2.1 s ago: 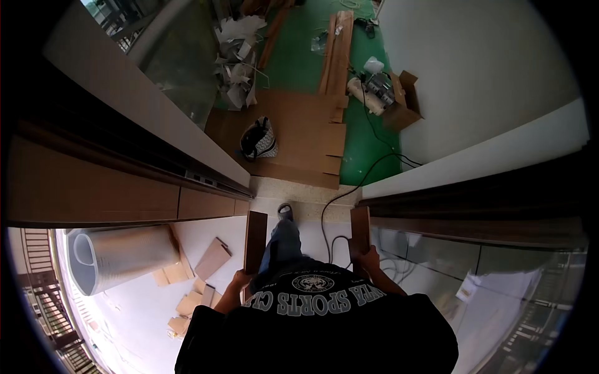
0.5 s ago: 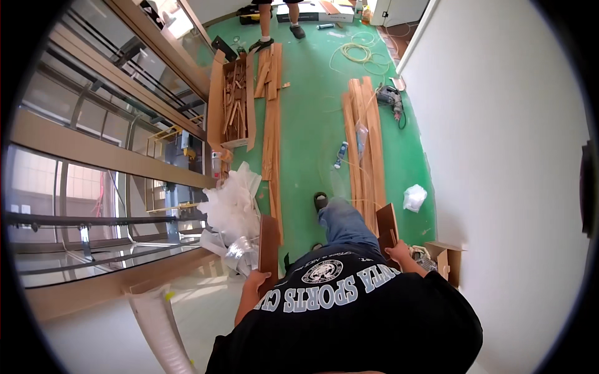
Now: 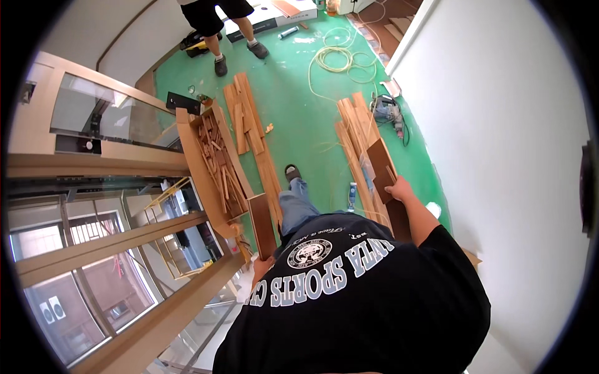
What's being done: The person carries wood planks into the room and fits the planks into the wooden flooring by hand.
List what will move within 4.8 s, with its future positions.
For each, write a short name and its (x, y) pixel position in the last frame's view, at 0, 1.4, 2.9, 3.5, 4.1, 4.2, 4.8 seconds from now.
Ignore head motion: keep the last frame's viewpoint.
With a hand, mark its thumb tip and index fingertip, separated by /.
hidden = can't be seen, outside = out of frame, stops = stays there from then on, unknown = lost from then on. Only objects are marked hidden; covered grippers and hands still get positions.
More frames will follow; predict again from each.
long brown wood plank: (263, 234) (283, 2) outside outside (488, 15) (495, 20) (529, 70)
medium notched wood plank: (389, 189) (371, 14) (455, 24) (484, 28) (508, 45) (508, 48) (541, 96)
small wood plank offcut: (384, 185) (366, 15) hidden hidden hidden hidden (539, 91)
left hand: (270, 257)/(265, 255) (277, 3)/(273, 5) outside outside (485, 11)/(483, 11) (493, 17)/(492, 17) (527, 59)/(525, 58)
right hand: (386, 191)/(398, 183) (361, 14)/(372, 19) (450, 19)/(456, 26) (482, 24)/(484, 30) (504, 38)/(505, 42) (504, 40)/(505, 44) (539, 88)/(538, 91)

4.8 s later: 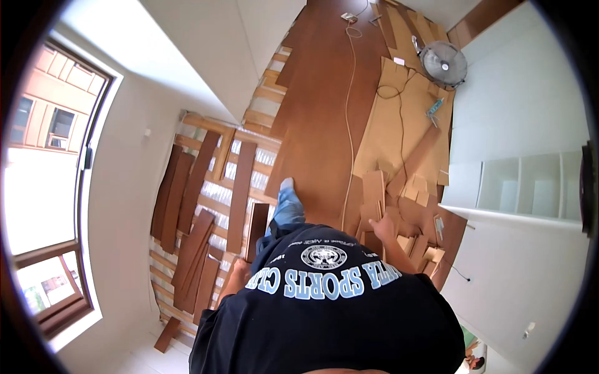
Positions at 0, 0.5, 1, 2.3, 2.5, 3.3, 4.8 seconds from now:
long brown wood plank: (256, 234) (250, 113) (295, 47) outside outside (322, 1) outside
medium notched wood plank: (374, 201) (384, 149) (405, 49) outside outside outside outside
small wood plank offcut: (371, 214) (394, 117) (402, 52) outside outside outside outside
left hand: (252, 264)/(243, 263) (252, 123)/(244, 125) (293, 55)/(287, 57) outside outside (331, 3)/(328, 6) unknown
right hand: (369, 220)/(380, 217) (381, 153)/(393, 158) (401, 52)/(410, 57) outside outside outside outside

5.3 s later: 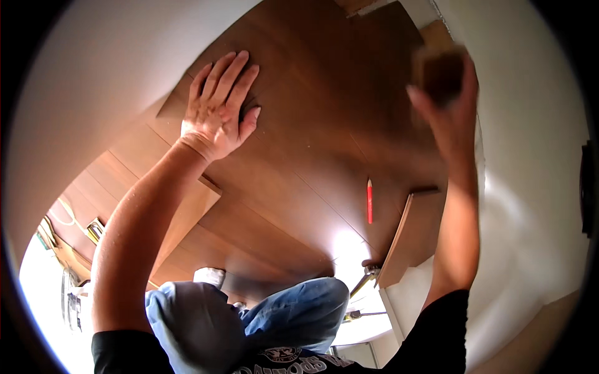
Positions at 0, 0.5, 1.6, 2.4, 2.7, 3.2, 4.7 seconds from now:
small wood plank offcut: (440, 77) outside outside (351, 5) outside outside outside
long brown floorboard: (416, 117) (416, 117) (416, 117) (416, 117) (416, 117) (416, 117) (414, 132)
left hand: (254, 108)/(257, 67) (246, 115)/(251, 72) (245, 116)/(250, 76) (245, 114)/(252, 74) (245, 115)/(252, 74) (244, 118)/(251, 77) (261, 107)/(263, 61)
right hand: (412, 95)/(460, 57) outside (332, 7)/outside (335, 4)/outside (330, 6)/outside (329, 9)/outside (425, 52)/(424, 56)

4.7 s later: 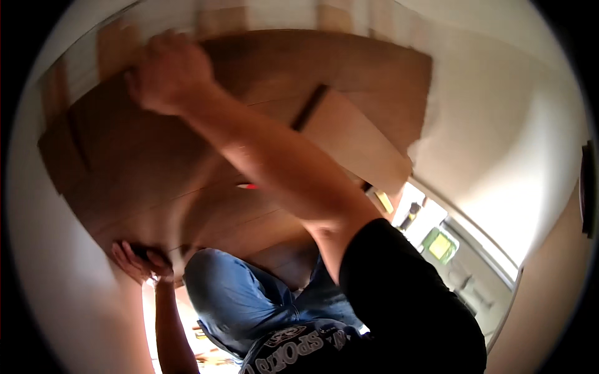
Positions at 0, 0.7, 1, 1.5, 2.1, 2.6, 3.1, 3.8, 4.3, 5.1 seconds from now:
small wood plank offcut: (62, 151) (62, 151) (62, 151) (62, 151) (62, 151) (108, 120) (110, 115) (108, 115) (113, 113) (86, 116)
long brown floorboard: (257, 67) (246, 66) (248, 64) (279, 40) (261, 63) (256, 63) (255, 37) (255, 38) (261, 35) (284, 22)
left hand: (148, 251)/(122, 242) (147, 247)/(124, 238) (151, 245)/(128, 236) (136, 245)/(114, 235) (116, 233)/(104, 229) (89, 86)/(83, 81) (84, 78)/(84, 79) (92, 72)/(81, 60) (89, 70)/(82, 61) (100, 60)/(93, 63)
right hand: (130, 78)/(147, 58) (133, 74)/(148, 60) (141, 69)/(153, 56) (103, 79)/(105, 73) (126, 74)/(137, 66) (172, 44)/(193, 33) (181, 27)/(207, 20) (180, 23)/(204, 22) (185, 22)/(207, 18) (199, 14)/(212, 13)

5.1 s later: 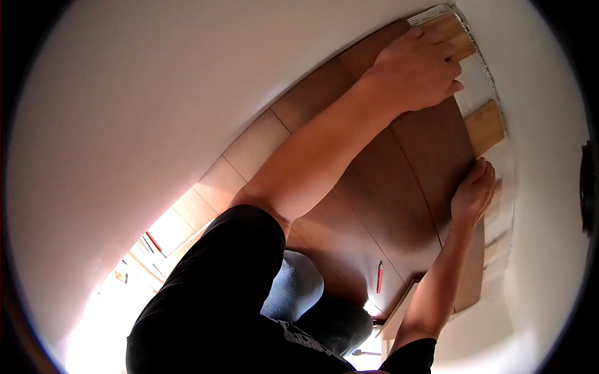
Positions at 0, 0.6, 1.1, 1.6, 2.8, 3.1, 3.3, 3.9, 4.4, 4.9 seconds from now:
long brown wood plank: (211, 256) (211, 256) (211, 256) (211, 256) (211, 256) (211, 256) (211, 256) (211, 256) (211, 256) (189, 246)
small wood plank offcut: (373, 49) (378, 51) (378, 49) (396, 94) (388, 60) (386, 52) stops
long brown floorboard: (446, 173) (441, 192) (440, 198) (436, 198) (438, 213) (442, 199) (440, 190) (445, 196) (447, 191) (447, 191)
left hand: (459, 87)/(448, 69) (457, 88)/(446, 72) (454, 106)/(447, 87) (439, 67)/(443, 57) (397, 36)/(396, 23) (365, 125)/(385, 94) (346, 150)/(369, 121) (349, 159)/(370, 130) (224, 203)/(215, 178) (194, 263)/(168, 234)
right hand: (483, 161)/(477, 161) (484, 163)/(477, 163) (481, 163)/(477, 161) (484, 165)/(481, 167) (483, 254)/(480, 257) (484, 257)/(486, 256) (491, 255)/(492, 253) (490, 256)/(492, 254) (492, 254)/(495, 250) (489, 250)/(492, 248)

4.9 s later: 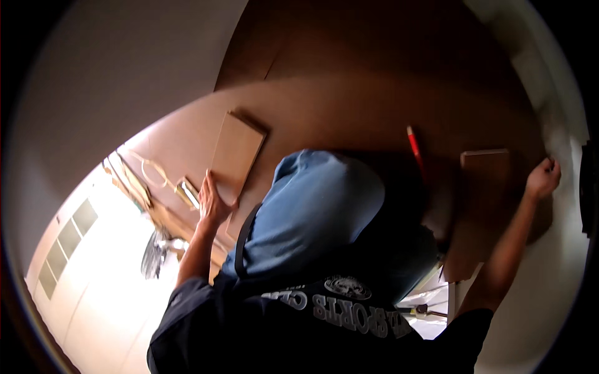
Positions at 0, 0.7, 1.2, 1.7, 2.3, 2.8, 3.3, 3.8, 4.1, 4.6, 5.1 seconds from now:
long brown wood plank: (227, 178) (169, 103) outside (472, 33) outside outside outside outside stops
left hand: (237, 200)/(208, 170) (222, 200)/(171, 56) unknown
right hand: (551, 158)/(554, 157) (550, 167)/(556, 166) (451, 224)/(473, 222) (508, 250)/(527, 232) (566, 136)/(558, 126) (563, 123)/(558, 122) (558, 118)/(555, 123) (560, 125)/(554, 130) (559, 119)/(553, 126) (564, 109)/(560, 123) (563, 108)/(561, 120)

